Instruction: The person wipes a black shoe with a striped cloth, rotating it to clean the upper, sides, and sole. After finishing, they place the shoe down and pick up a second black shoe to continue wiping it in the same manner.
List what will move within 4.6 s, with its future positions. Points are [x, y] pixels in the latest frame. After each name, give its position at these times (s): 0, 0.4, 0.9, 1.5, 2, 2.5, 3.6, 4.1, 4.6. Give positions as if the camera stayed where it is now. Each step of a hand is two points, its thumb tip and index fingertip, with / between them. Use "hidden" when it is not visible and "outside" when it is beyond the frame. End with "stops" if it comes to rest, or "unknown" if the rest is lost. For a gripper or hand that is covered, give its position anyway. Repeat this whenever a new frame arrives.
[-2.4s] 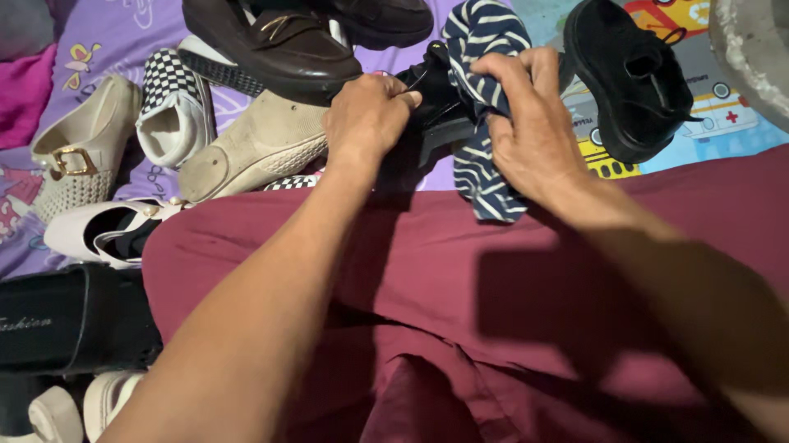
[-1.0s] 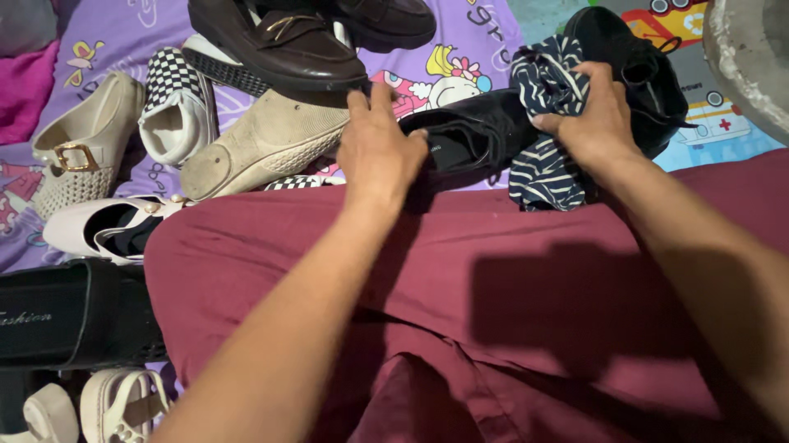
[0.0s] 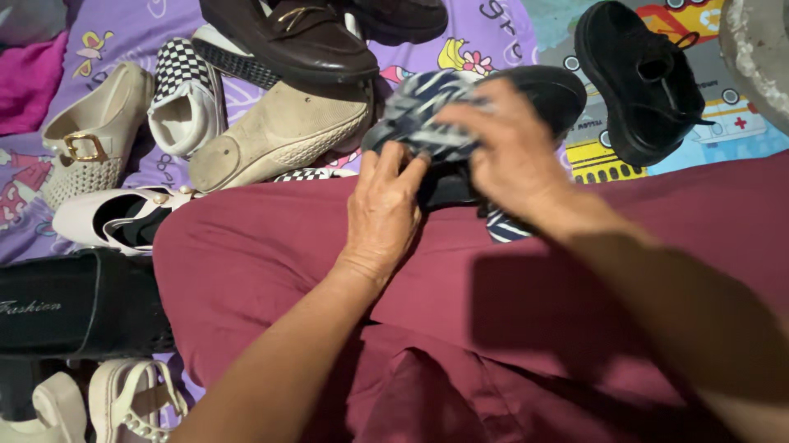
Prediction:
black lace-up shoe: [475, 135] [473, 148] [471, 139] [465, 145] [486, 110] [470, 113] [475, 122] [503, 137] [486, 136]
navy and white striped cloth: [441, 117] [480, 104] [545, 110] [474, 89] [429, 102] [335, 44] [429, 61] [398, 103] [581, 78]
left hand: [408, 189]/[429, 156] [412, 185]/[430, 156] [411, 180]/[428, 154] [407, 167]/[422, 146] [426, 142]/[414, 59] [326, 56]/[280, 41] [394, 109]/[379, 56] [400, 155]/[372, 126] [440, 102]/[451, 66]
right hand: [493, 153]/[453, 124] [526, 139]/[483, 107] [574, 114]/[558, 68] [523, 121]/[483, 97] [446, 113]/[422, 49] [433, 175]/[432, 138] [448, 150]/[448, 144] [461, 127]/[460, 102] [608, 85]/[596, 43]

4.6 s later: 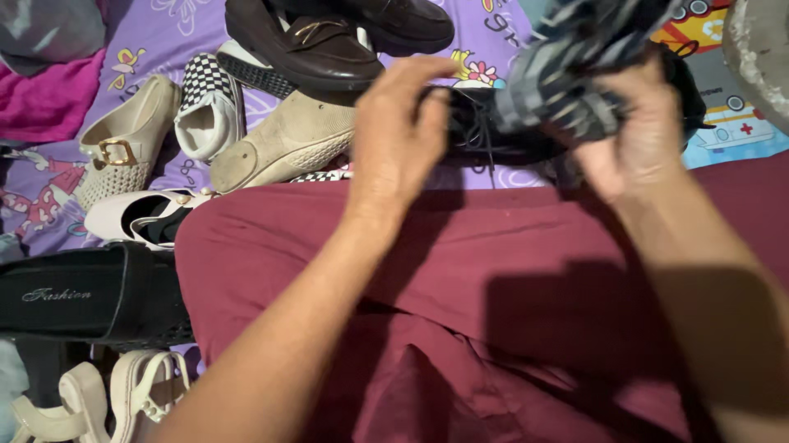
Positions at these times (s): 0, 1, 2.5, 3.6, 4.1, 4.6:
black lace-up shoe: [483, 126] [472, 101] [482, 120] [468, 129] [464, 134] [460, 140]
navy and white striped cloth: [573, 71] [536, 62] [572, 87] [511, 108] [499, 105] [470, 101]
left hand: [440, 94]/[450, 61] [414, 94]/[410, 85] [437, 126]/[433, 115] [420, 129]/[416, 123] [393, 143]/[391, 100] [398, 172]/[416, 136]
right hand: [598, 77]/[586, 38] [537, 87]/[550, 40] [585, 69]/[579, 34] [506, 119]/[511, 77] [521, 133]/[498, 105] [506, 130]/[477, 106]

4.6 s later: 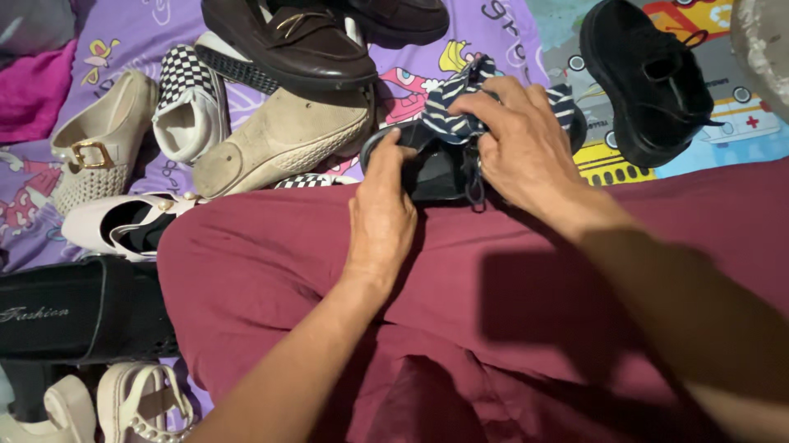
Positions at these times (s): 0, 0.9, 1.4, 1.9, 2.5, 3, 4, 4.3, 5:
black lace-up shoe: [459, 150] [477, 157] [476, 154] [486, 142] [472, 144] [489, 136] [485, 144] [477, 154] [488, 136]
navy and white striped cloth: [469, 105] [551, 118] [570, 134] [572, 122] [374, 86] [276, 85] [429, 94] [429, 97] [369, 107]
left hand: [392, 183]/[411, 146] [401, 209]/[422, 159] [398, 199]/[417, 155] [397, 162]/[409, 127] [360, 41]/[361, 31] [305, 91]/[260, 81] [408, 122]/[408, 81] [412, 121]/[414, 81] [382, 127]/[358, 110]
right hand: [507, 136]/[476, 110] [566, 106]/[540, 88] [587, 116]/[582, 94] [593, 97]/[576, 78] [385, 100]/[401, 4] [421, 149]/[440, 149] [438, 181]/[444, 171] [435, 194]/[443, 185] [421, 110]/[419, 78]

